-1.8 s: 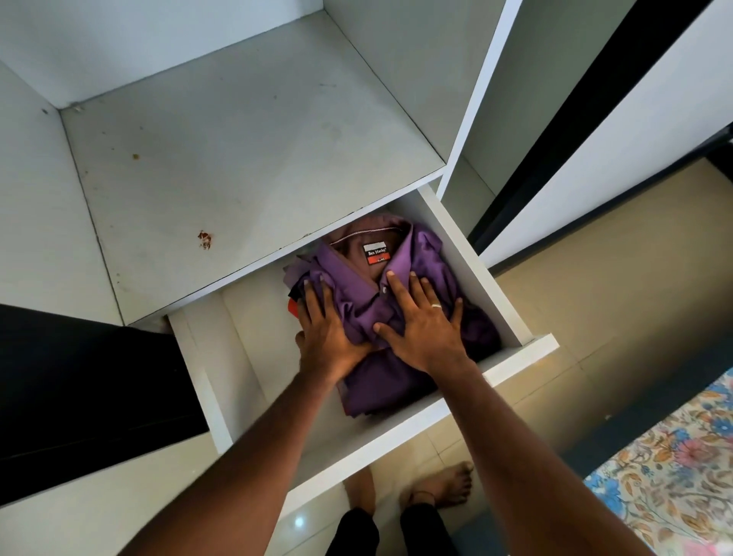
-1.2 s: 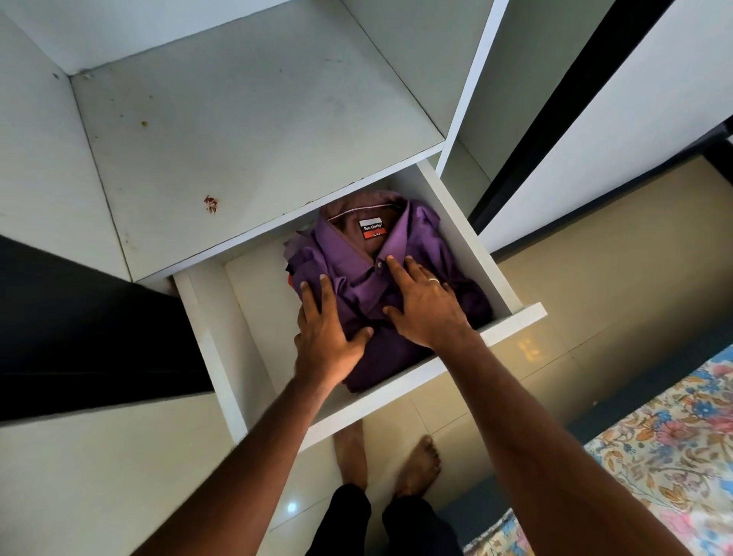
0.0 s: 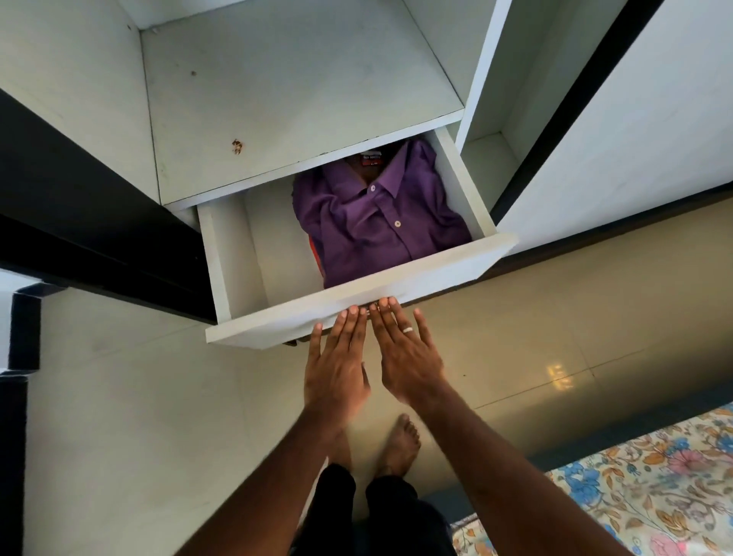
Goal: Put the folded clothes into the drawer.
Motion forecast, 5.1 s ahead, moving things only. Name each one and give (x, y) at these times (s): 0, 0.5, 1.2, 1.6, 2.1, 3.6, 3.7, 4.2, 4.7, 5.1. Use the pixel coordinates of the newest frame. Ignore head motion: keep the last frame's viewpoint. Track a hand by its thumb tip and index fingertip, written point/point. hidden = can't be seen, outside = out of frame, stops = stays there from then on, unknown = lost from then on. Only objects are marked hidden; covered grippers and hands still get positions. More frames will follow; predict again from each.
white drawer with metal handle: (349, 252) (343, 219) (336, 202) stops
white drawer with orange corner patch: hidden hidden hidden (346, 240) (346, 240) (346, 245) (348, 245) (350, 247) (363, 293) (373, 307)
left hand: (358, 371)/(358, 315) (344, 299)/(339, 248) (339, 268)/(327, 209) (343, 268)/(328, 209) (353, 296)/(352, 252) (342, 273)/(344, 262) (345, 274)/(344, 256) (348, 286)/(348, 261) (373, 374)/(371, 335) (393, 413)/(382, 363)
right hand: (385, 349)/(377, 306) (369, 288)/(356, 241) (359, 253)/(344, 204) (360, 257)/(346, 205) (374, 287)/(360, 250) (358, 275)/(354, 256) (354, 282)/(352, 258) (350, 291)/(354, 263) (382, 368)/(379, 330) (384, 406)/(390, 357)

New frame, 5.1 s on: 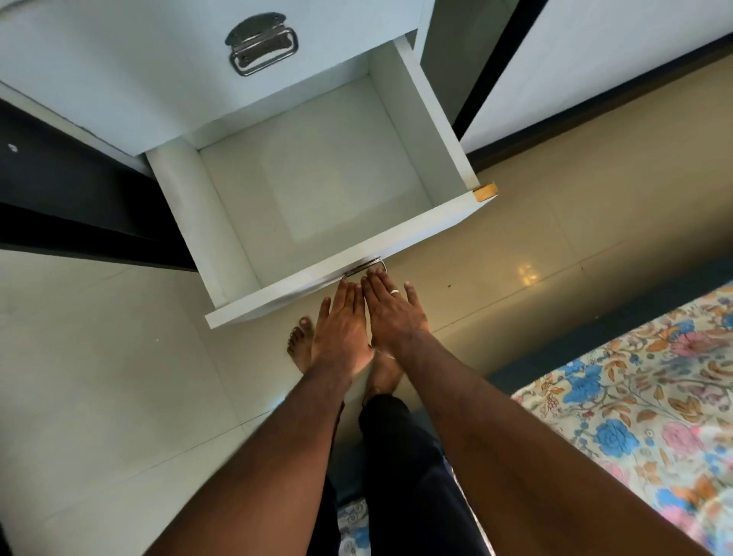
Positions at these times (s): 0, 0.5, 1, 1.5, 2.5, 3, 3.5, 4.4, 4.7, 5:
folded grey garment: hidden hidden hidden outside outside outside outside outside outside (658, 364)
left hand: (378, 340)/(358, 284) (374, 363)/(371, 309) (452, 346)/(472, 321) outside outside outside outside outside outside (694, 288)/(612, 264)
right hand: (366, 333)/(367, 275) (387, 357)/(383, 299) (440, 362)/(472, 323) outside outside outside outside outside outside (705, 435)/(716, 399)

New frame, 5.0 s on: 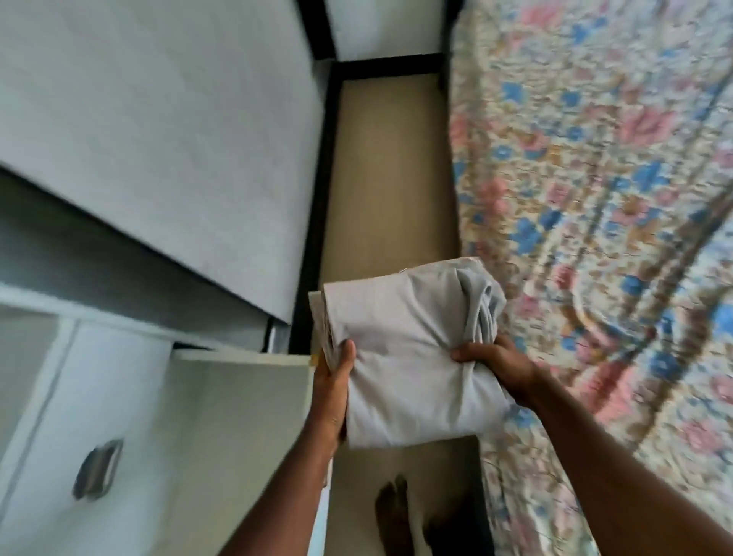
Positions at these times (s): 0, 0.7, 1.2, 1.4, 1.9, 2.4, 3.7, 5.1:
folded grey garment: (412, 353) (221, 445) (230, 432) (241, 427) (245, 420) (235, 423) stops
left hand: (355, 338)/(351, 337) (180, 500)/(226, 488) (218, 469)/(237, 459) (226, 468)/(243, 462) (228, 459)/(241, 457) (209, 442)/(213, 456) outside outside
right hand: (455, 361)/(455, 327) (207, 418)/(215, 400) (230, 391)/(218, 373) (246, 423)/(231, 403) (257, 416)/(248, 403) (254, 412)/(251, 398) outside outside

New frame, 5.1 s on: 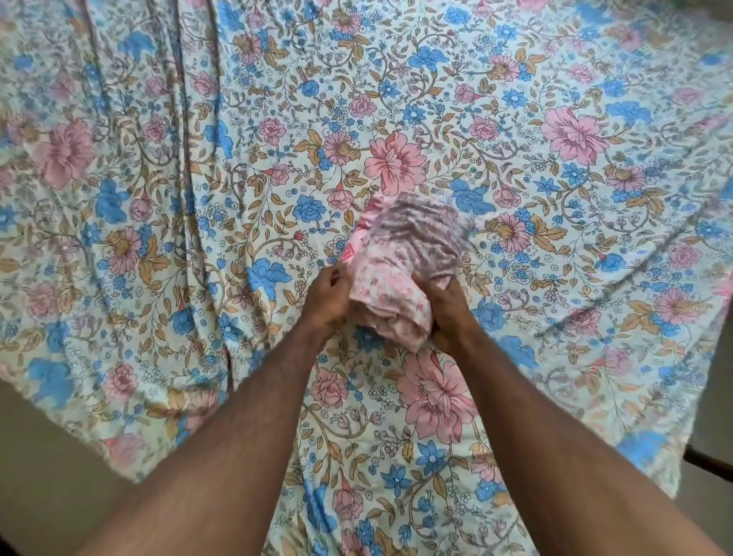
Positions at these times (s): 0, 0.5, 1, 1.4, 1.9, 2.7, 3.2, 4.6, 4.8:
folded pink floral garment: (407, 266) (260, 397) outside outside outside outside outside outside outside
left hand: (348, 265)/(353, 273) (230, 380)/(253, 388) outside outside outside outside outside outside outside
right hand: (408, 281)/(419, 266) (289, 403)/(284, 379) outside outside outside outside outside outside outside

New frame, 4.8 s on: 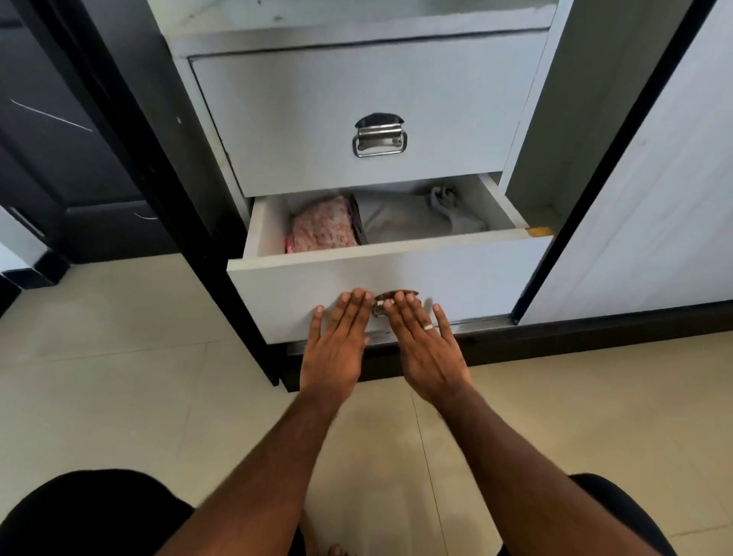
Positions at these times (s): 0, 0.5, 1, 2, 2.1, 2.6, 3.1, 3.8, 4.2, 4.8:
white drawer with orange corner patch: (389, 273) (378, 231) stops
light wood-grain sliding wardrobe door: (647, 195) (647, 195) (647, 195) (647, 195) (647, 195) (647, 195) hidden outside outside outside
left hand: (362, 338)/(359, 294) (359, 269)/(351, 231) (345, 264)/(348, 222) outside outside unknown
right hand: (409, 346)/(396, 300) (385, 273)/(376, 241) (387, 268)/(373, 231) outside outside unknown

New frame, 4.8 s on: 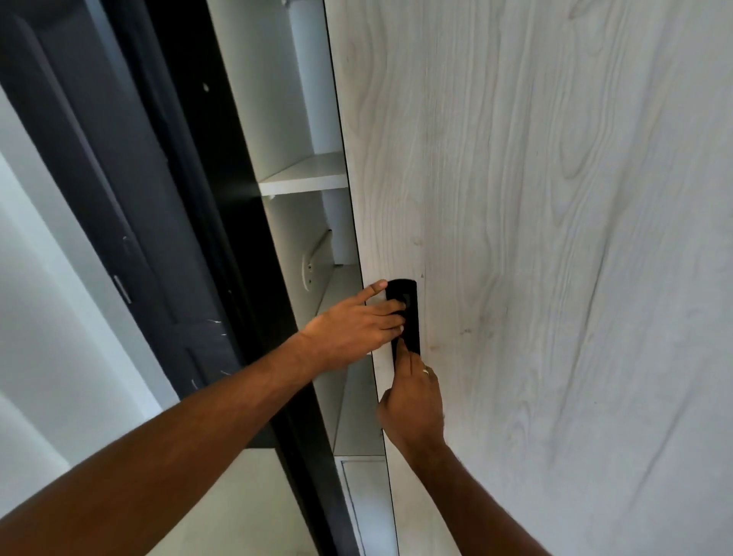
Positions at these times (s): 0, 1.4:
light wood-grain sliding wardrobe door: (550, 281) (466, 292)
left hand: (364, 329)/(397, 319) (297, 358)/(317, 328)
right hand: (393, 391)/(401, 341) (309, 407)/(324, 346)

